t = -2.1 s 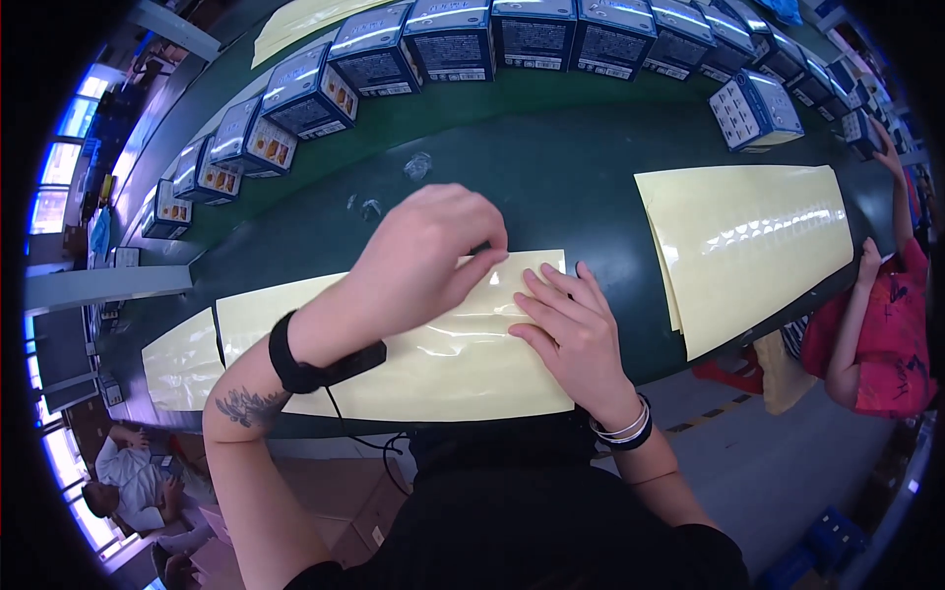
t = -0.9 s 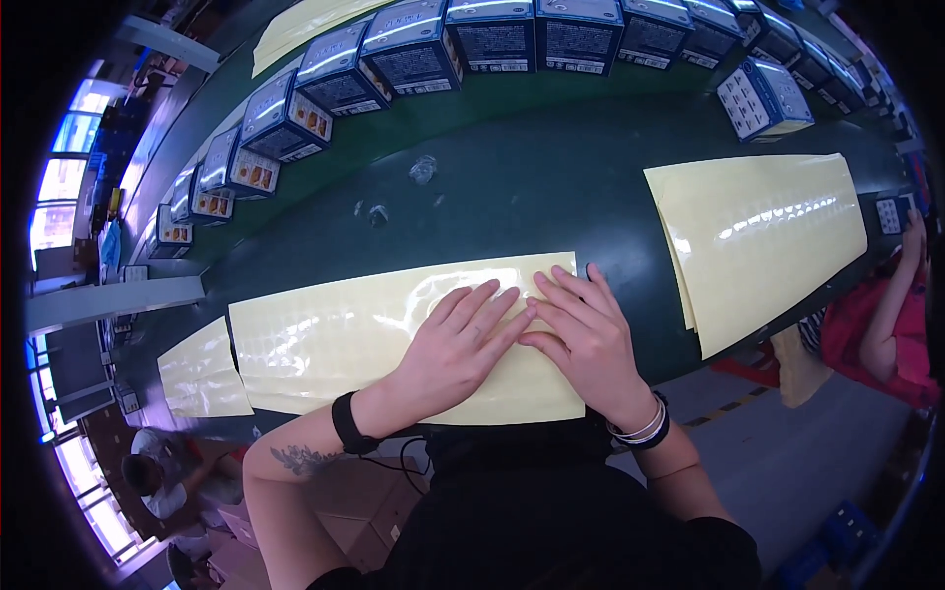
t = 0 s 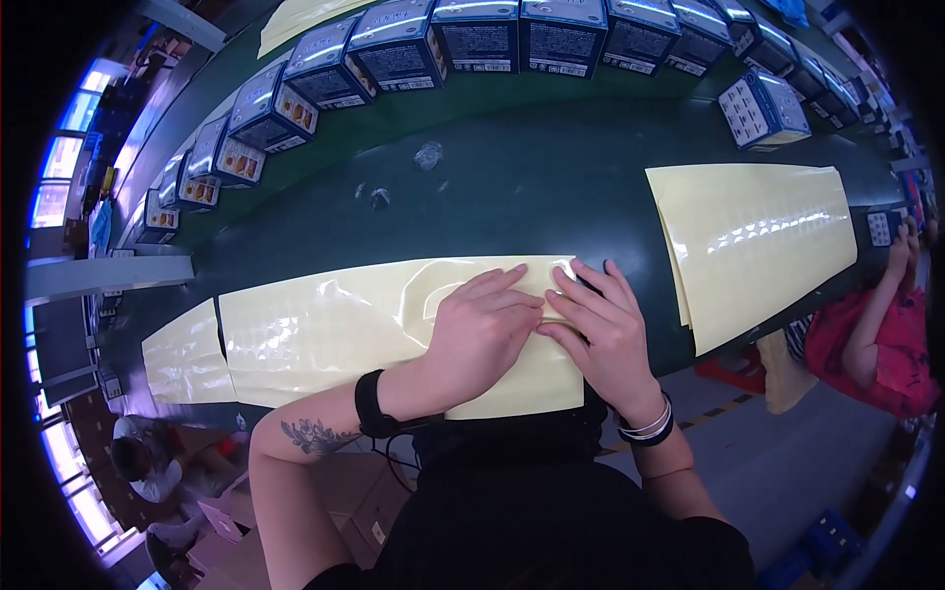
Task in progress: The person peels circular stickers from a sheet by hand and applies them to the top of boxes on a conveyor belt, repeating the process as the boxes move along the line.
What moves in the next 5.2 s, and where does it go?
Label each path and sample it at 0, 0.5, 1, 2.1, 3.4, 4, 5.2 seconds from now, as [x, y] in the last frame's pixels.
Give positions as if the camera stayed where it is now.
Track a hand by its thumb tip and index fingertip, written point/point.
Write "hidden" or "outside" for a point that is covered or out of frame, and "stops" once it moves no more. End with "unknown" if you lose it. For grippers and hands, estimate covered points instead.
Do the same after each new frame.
yellow sticker sheet: [399, 335] [399, 333] [399, 333] [391, 329] [390, 344] [404, 308] [378, 311]
left hand: [529, 323]/[535, 311] [483, 127]/[473, 112] [438, 28]/[437, 6] [535, 339]/[550, 316] [433, 48]/[431, 32] [462, 127]/[479, 89] [473, 314]/[475, 302]
right hand: [543, 329]/[551, 293] [540, 341]/[554, 291] [539, 344]/[555, 289] [555, 335]/[565, 292] [552, 360]/[571, 290] [543, 337]/[557, 266] [500, 314]/[504, 282]

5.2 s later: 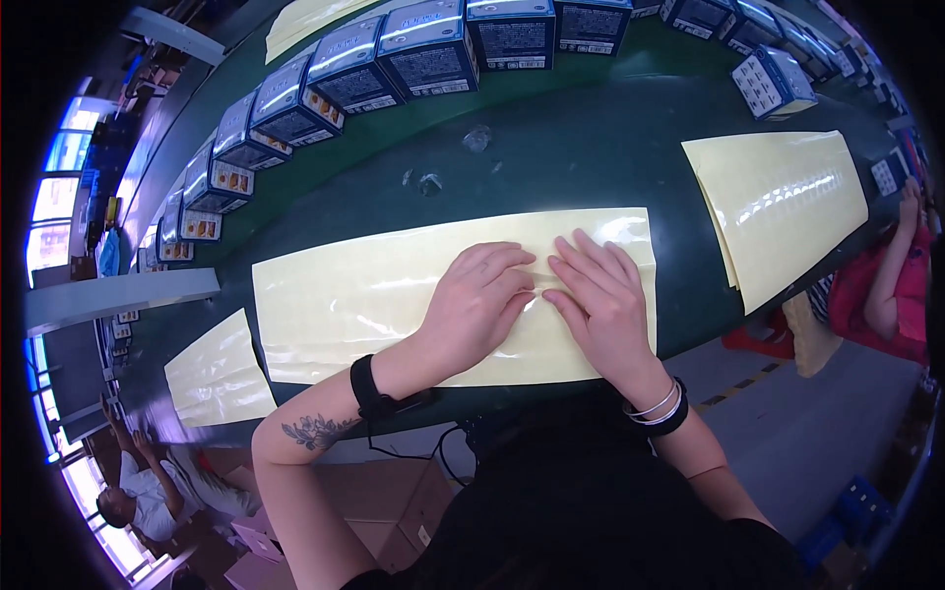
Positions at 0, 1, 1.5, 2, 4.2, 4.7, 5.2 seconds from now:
yellow sticker sheet: [431, 299] [446, 300] [453, 300] [445, 298] hidden [461, 293] [468, 272]
left hand: [526, 295]/[528, 282] [473, 31]/[467, 16] [480, 92]/[490, 68] [537, 325]/[547, 287] [463, 20]/[453, 11] [447, 49]/[439, 30] [552, 324]/[565, 287]

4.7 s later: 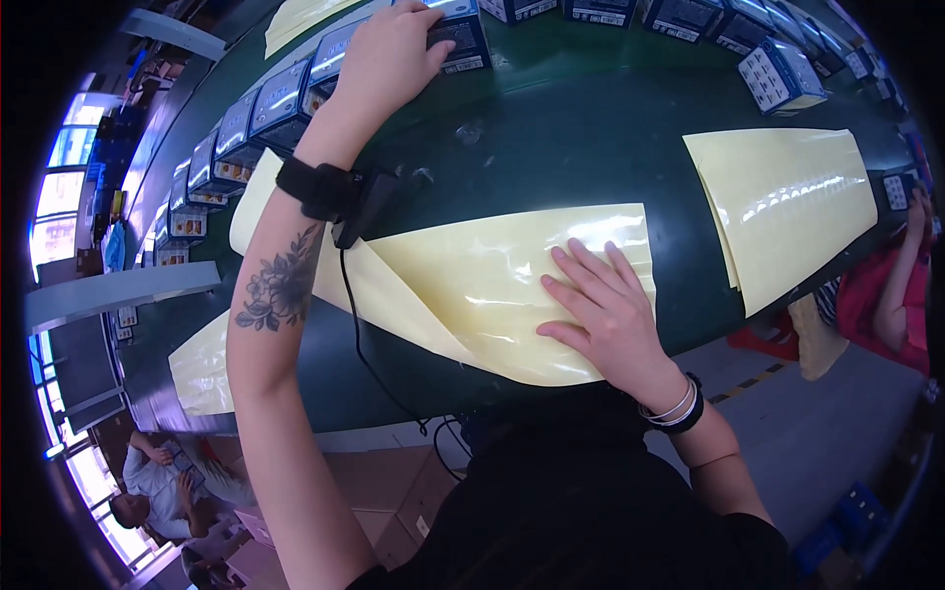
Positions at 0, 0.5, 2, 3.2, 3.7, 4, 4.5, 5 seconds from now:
yellow sticker sheet: [450, 289] [456, 271] [496, 277] [515, 268] [524, 265] [523, 264] [522, 262] [533, 243]
left hand: [440, 46]/[432, 27] [539, 322]/[552, 286] outside [589, 319]/[606, 305] [573, 155]/[572, 142] [501, 15]/[494, 7] [485, 12]/outside [551, 65]/[558, 35]
right hand: [543, 334]/[547, 282] [561, 332]/[562, 280] [559, 345]/[566, 297] [610, 327]/[617, 291] [616, 328]/[625, 288] unknown

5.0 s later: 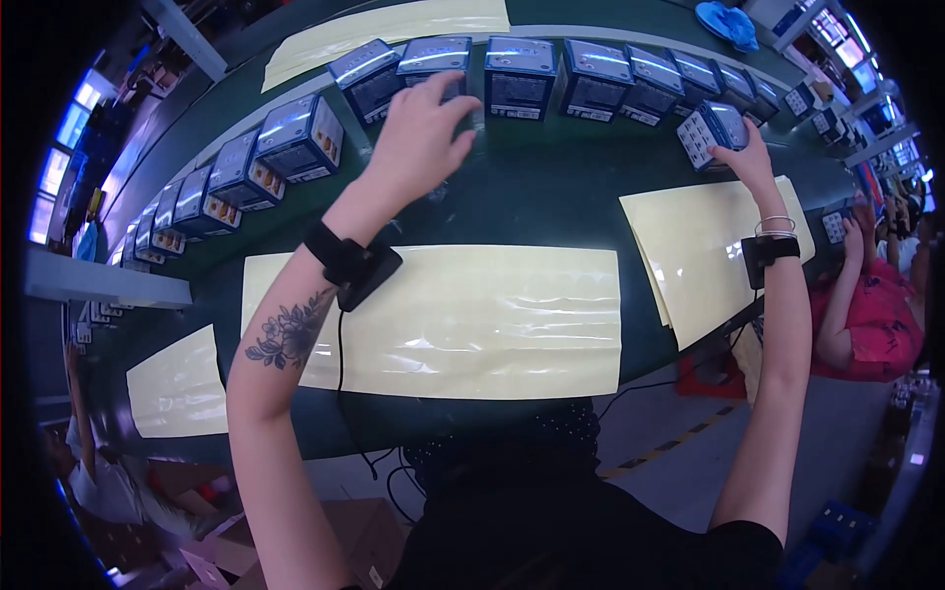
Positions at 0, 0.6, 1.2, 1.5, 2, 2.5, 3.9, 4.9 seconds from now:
yellow sticker sheet: [436, 320] [436, 320] [458, 305] [440, 298] [442, 312] [444, 313] [472, 300] [487, 298]
blue product box: [713, 136] [277, 53] [278, 111] stops
left hand: [466, 133]/[475, 102] [321, 59]/[229, 41] [384, 131]/[321, 61] [494, 344]/[505, 313] [504, 356]/[506, 348] [459, 99]/[457, 88] [531, 359]/[544, 339] [498, 78]/[490, 69]
right hand: [709, 143]/[739, 111] [628, 319]/[691, 191] [586, 349]/[593, 294] [517, 358]/[521, 316] [517, 361]/[522, 322] [523, 362]/[523, 318] [550, 357]/[547, 327] [551, 391]/[550, 325]

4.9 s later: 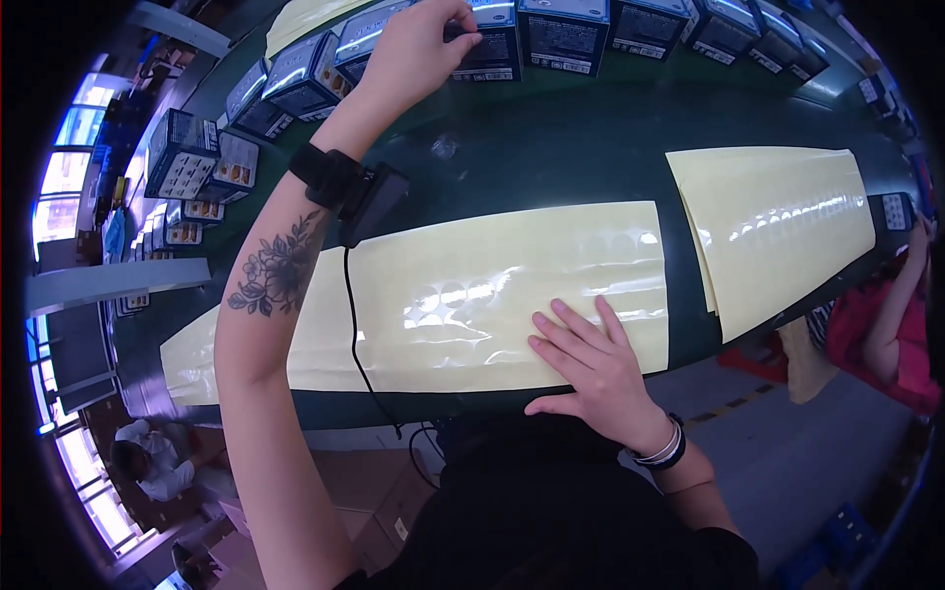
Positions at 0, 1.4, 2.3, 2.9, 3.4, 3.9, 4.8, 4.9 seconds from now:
yellow sticker sheet: [465, 302] [455, 290] [476, 291] [462, 282] [464, 280] [474, 281] stops
left hand: [473, 40]/[463, 30] [488, 339]/[494, 328] [484, 29]/[485, 7] [504, 300]/[510, 278] [504, 296]/[507, 285] [506, 106]/[501, 85] [491, 35]/[484, 15] [499, 35]/[492, 13]
right hand: [529, 412]/[534, 339] [525, 338]/[528, 299] [538, 340]/[544, 297] [521, 314]/[528, 269] [518, 309]/[528, 274] [509, 325]/[532, 249] [547, 302]/[563, 244] [546, 300]/[558, 247]

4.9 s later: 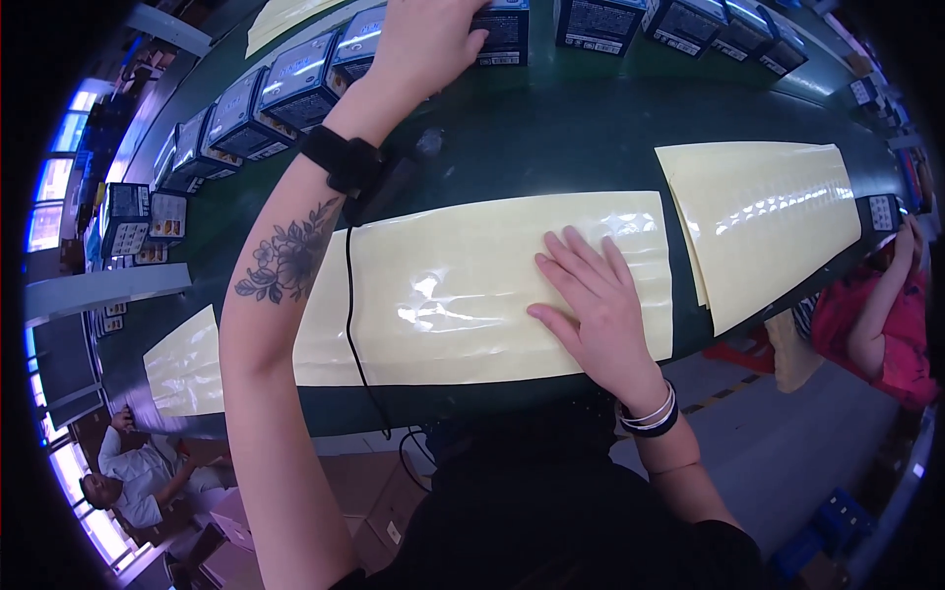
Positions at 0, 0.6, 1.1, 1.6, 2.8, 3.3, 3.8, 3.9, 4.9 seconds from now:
yellow sticker sheet: [461, 294] [460, 288] [485, 281] [492, 283] [471, 279] [462, 288] [476, 279] [480, 279] [496, 272]
left hand: [487, 33]/[481, 9] [509, 313]/[524, 296] [532, 226]/[538, 209] [563, 7]/outside [469, 306]/[482, 270] [477, 303]/[487, 279] [470, 290]/[470, 273] [489, 214]/[482, 197] outside
right hand: [536, 312]/[548, 258] [537, 305]/[545, 266] [534, 334]/[569, 242] [532, 339]/[569, 248] [514, 313]/[522, 260] [502, 307]/[508, 279] [492, 320]/[508, 271] [485, 333]/[508, 270] [482, 338]/[509, 276]

